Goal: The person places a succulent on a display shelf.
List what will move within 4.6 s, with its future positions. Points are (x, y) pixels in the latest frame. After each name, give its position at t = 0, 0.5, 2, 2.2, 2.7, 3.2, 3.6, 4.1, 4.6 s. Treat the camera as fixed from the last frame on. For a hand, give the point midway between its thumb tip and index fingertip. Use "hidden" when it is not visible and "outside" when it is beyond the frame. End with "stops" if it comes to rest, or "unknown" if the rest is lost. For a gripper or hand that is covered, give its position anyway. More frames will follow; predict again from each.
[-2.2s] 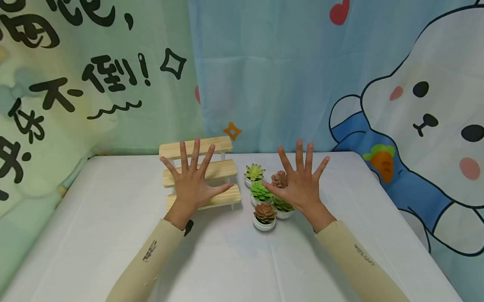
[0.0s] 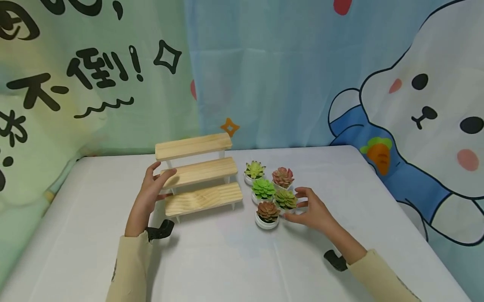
olive-green succulent in round white pot: (285, 202) (287, 203) (295, 188) (283, 179) (233, 152) (197, 134) (180, 135) (176, 138) (175, 138)
left hand: (187, 166) (193, 168) (193, 169) (193, 169) (194, 168) (194, 167) (193, 167) (195, 169) (196, 170)
right hand: (302, 198) (299, 198) (303, 185) (292, 177) (247, 151) (214, 135) (199, 135) (196, 138) (211, 134)

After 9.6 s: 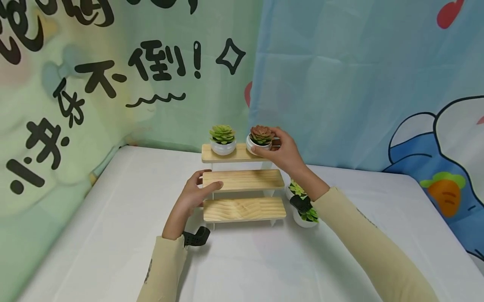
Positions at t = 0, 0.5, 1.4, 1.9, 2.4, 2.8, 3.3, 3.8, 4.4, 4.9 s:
pink succulent in angular white pot: (340, 201) (340, 201) (340, 201) (340, 201) (340, 201) (340, 201) (338, 202) (340, 203) (344, 190) (322, 177)
right hand: (274, 139) (273, 140) (303, 139) (333, 151) (354, 174) (346, 197) (343, 201) (345, 200) (350, 188) (331, 177)

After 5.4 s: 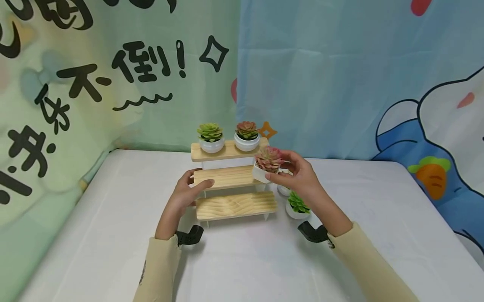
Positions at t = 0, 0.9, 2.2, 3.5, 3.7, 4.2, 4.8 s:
pink succulent in angular white pot: (267, 164) (226, 167) stops
bright green succulent in round white pot: (298, 206) (298, 206) (298, 206) (298, 206) (298, 206) (301, 205) (307, 201)
right hand: (285, 162) (247, 165) (269, 166) (316, 193) (313, 199) (312, 202) (318, 198)

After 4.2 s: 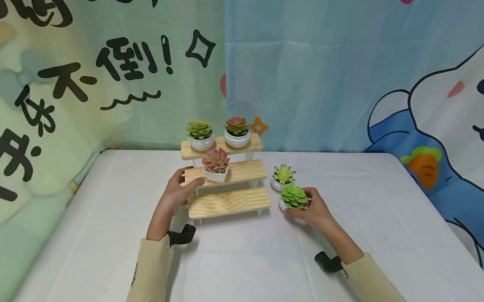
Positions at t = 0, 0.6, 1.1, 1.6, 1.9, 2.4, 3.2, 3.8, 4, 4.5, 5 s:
bright green succulent in round white pot: (293, 200) (299, 196) (301, 176) (281, 168) (266, 166) (250, 164) (244, 163) stops
right hand: (305, 197) (311, 192) (311, 174) (293, 168) (280, 166) (266, 163) (260, 163) (262, 163) (268, 164) (294, 164) (299, 173)

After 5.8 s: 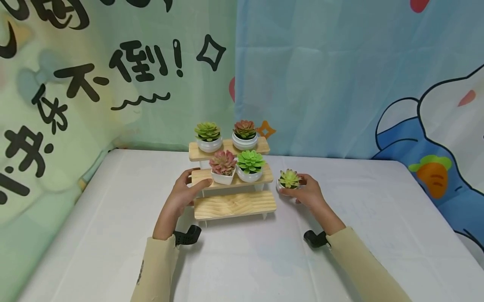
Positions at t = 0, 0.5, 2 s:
pale yellow-green succulent in round white pot: (288, 182) (298, 181) (242, 202)
right hand: (302, 180) (308, 179) (258, 198)

